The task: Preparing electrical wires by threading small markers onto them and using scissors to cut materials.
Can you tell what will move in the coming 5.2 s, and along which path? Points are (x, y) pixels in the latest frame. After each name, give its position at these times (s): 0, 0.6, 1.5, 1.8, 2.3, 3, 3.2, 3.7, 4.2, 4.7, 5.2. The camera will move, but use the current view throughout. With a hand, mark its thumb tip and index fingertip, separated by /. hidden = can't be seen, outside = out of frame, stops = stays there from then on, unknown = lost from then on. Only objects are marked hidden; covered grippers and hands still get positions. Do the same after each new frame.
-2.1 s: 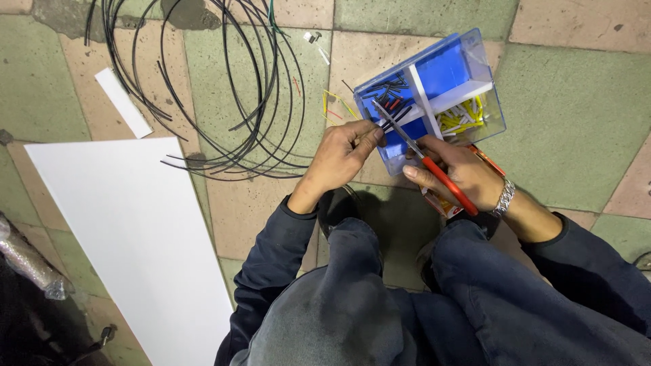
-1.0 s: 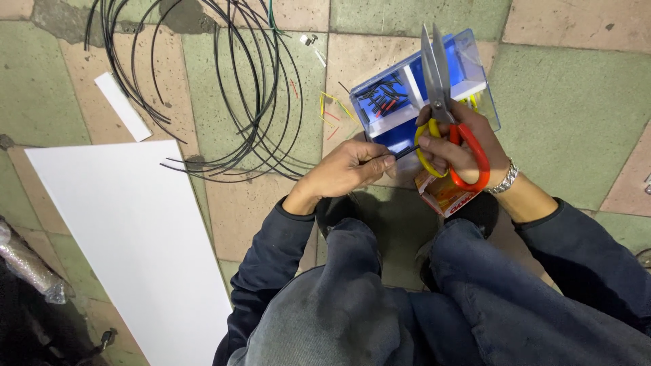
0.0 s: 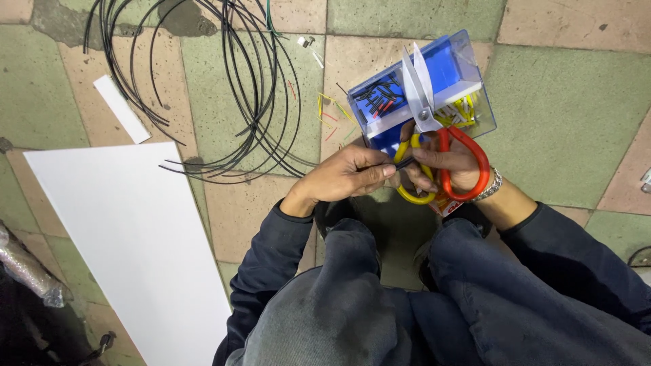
scissors with red and yellow handles: (431, 128) (426, 127) (407, 155) (405, 151) (416, 134) (420, 150) (411, 152) (406, 150) (416, 134) (430, 136) (409, 151)
left hand: (389, 170)/(387, 185) (383, 166)/(382, 183) (372, 135)/(369, 155) (366, 127)/(370, 144) (389, 162)/(390, 178) (362, 126)/(369, 141) (368, 129)/(370, 148) (368, 127)/(370, 145) (390, 163)/(391, 180) (360, 131)/(367, 145) (372, 132)/(373, 146)
right hand: (416, 150)/(409, 155) (407, 155)/(406, 128) (395, 174)/(403, 158) (394, 157)/(400, 156) (396, 155)/(400, 139) (414, 165)/(409, 149) (400, 169)/(403, 150) (400, 157)/(404, 153) (397, 154)/(401, 134) (417, 154)/(417, 139) (401, 164)/(402, 152)

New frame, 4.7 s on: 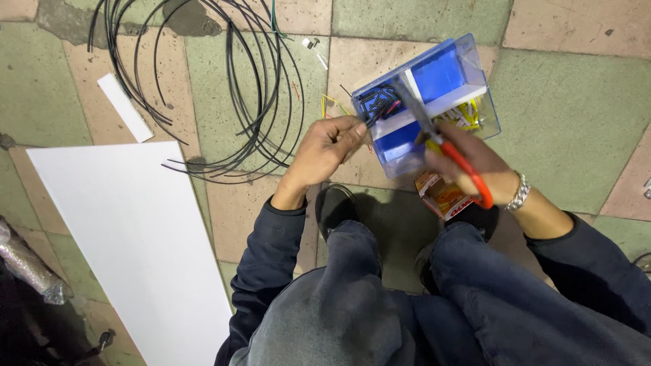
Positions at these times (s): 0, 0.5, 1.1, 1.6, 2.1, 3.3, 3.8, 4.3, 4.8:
scissors with red and yellow handles: (434, 137) (413, 152) (415, 133) (437, 127) (412, 153) (425, 123) (419, 155) (411, 154) (408, 150)
bunch of thin black tubing: (279, 160) (283, 160) (288, 165) (284, 161) (287, 162) (295, 164) (289, 158) stops
left hand: (364, 131)/(371, 145) (377, 132)/(377, 147) (391, 159)/(390, 174) (365, 135)/(373, 149) (375, 130)/(379, 143) (390, 157)/(390, 172) (366, 125)/(374, 134) (377, 127)/(378, 143) (376, 124)/(379, 140)
right hand: (422, 155)/(421, 140) (405, 165)/(406, 153) (397, 148)/(400, 130) (427, 137)/(417, 131) (405, 169)/(407, 153) (406, 142)/(409, 123) (413, 164)/(408, 152) (403, 163)/(404, 155) (400, 157)/(402, 155)

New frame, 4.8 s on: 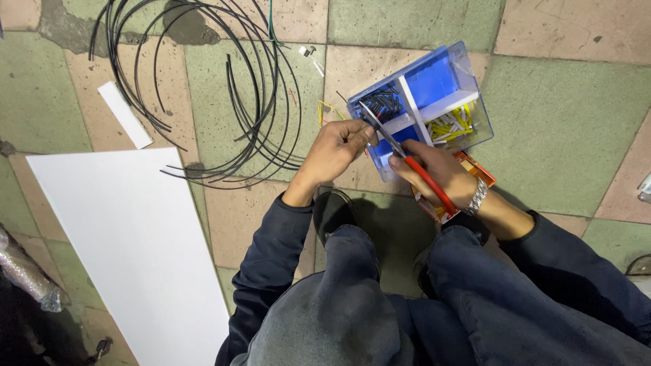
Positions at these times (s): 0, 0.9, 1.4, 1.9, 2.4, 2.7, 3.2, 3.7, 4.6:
scissors with red and yellow handles: (403, 155) (431, 126) (405, 155) (403, 154) (402, 155) (412, 142) (431, 129) (407, 156) (409, 138)
bunch of thin black tubing: (289, 165) (298, 171) (288, 163) (292, 165) (289, 164) (302, 175) (298, 173) (293, 164) (304, 173)
left hand: (371, 130)/(374, 146) (379, 162)/(376, 180) (363, 131)/(370, 141) (368, 133)/(374, 141) (365, 135)/(370, 152) (386, 165)/(385, 181) (377, 161)/(378, 178) (370, 134)/(375, 142) (385, 162)/(386, 175)
right hand: (396, 162)/(398, 160) (409, 147)/(409, 130) (395, 170)/(397, 152) (396, 161)/(397, 156) (396, 158)/(398, 163) (392, 160)/(392, 145) (414, 146)/(413, 128) (395, 170)/(400, 156) (394, 148)/(395, 134)

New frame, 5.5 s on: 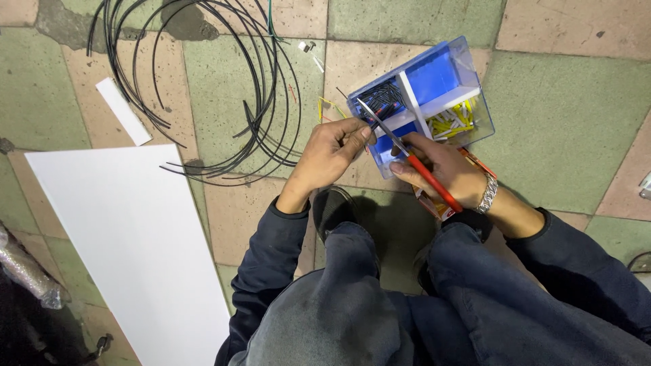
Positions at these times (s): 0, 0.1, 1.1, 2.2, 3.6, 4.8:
scissors with red and yellow handles: (406, 153) (406, 153) (415, 135) (410, 150) (419, 133) (407, 149)
bunch of thin black tubing: (292, 161) (292, 161) (307, 171) (295, 162) (307, 172) (296, 159)
left hand: (368, 133)/(374, 140) (368, 134)/(374, 142) (388, 164)/(389, 176) (371, 132)/(372, 144) (384, 163)/(386, 176) (368, 129)/(370, 141)
right hand: (396, 167)/(398, 151) (397, 170)/(398, 153) (392, 156)/(398, 141) (399, 172)/(401, 148) (398, 154)/(400, 127) (399, 157)/(401, 150)

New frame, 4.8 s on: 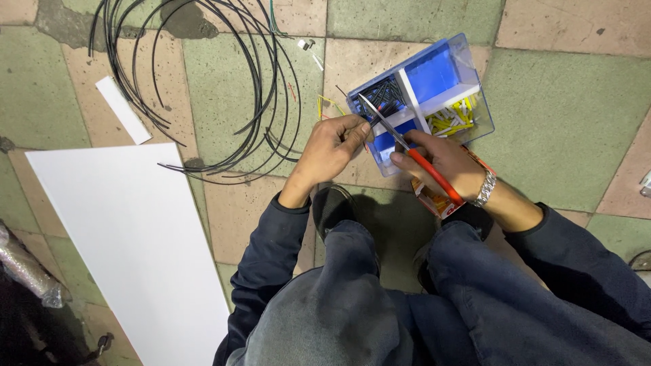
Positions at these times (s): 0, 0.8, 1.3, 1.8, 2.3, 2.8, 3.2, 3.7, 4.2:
scissors with red and yellow handles: (406, 148) (431, 120) (406, 149) (406, 151) (405, 144) (431, 121) (409, 154) (403, 152) (413, 134)
bunch of thin black tubing: (295, 159) (389, 154) (370, 121) (371, 122) (372, 130) (392, 152) (370, 119) (372, 124) (391, 157)
left hand: (366, 128)/(369, 140) (377, 158)/(379, 173) (367, 128)/(371, 140) (367, 127)/(369, 141) (371, 136)/(375, 149) (381, 156)/(383, 168) (368, 127)/(372, 137) (370, 127)/(373, 137) (386, 163)/(387, 175)
right hand: (398, 157)/(400, 149) (407, 140)/(410, 118) (394, 164)/(395, 146) (394, 163)/(396, 152) (393, 150)/(396, 148) (410, 139)/(410, 123) (399, 170)/(401, 151) (395, 161)/(398, 155) (397, 152)/(398, 137)

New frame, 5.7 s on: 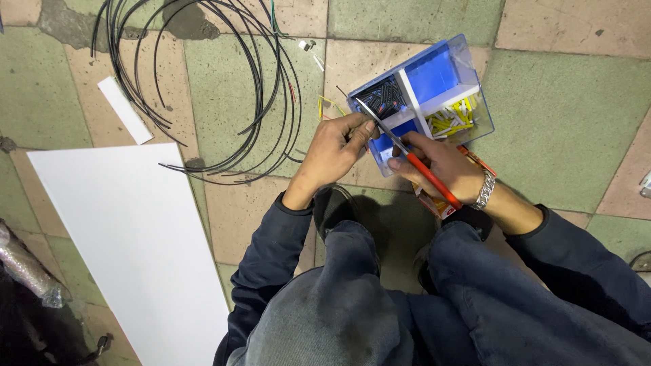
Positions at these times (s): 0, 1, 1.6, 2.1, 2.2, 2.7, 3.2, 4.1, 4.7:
scissors with red and yellow handles: (404, 150) (417, 130) (427, 128) (405, 149) (404, 149) (404, 138) (416, 131) (406, 148) (401, 144)
bunch of thin black tubing: (374, 122) (393, 156) (366, 118) (373, 118) (373, 118) (376, 127) (394, 158) (372, 115) (369, 115)
left hand: (372, 126)/(373, 140) (390, 160)/(387, 177) (360, 126)/(369, 138) (371, 125)/(376, 134) (371, 124)/(375, 134) (370, 129)/(375, 145) (392, 166)/(381, 183) (368, 123)/(375, 130) (368, 121)/(375, 132)
right hand: (394, 164)/(397, 153) (402, 155)/(400, 122) (420, 141)/(406, 133) (394, 165)/(398, 150) (395, 164)/(398, 150) (393, 142)/(401, 136) (400, 156)/(398, 128) (394, 165)/(398, 144) (392, 150)/(395, 152)

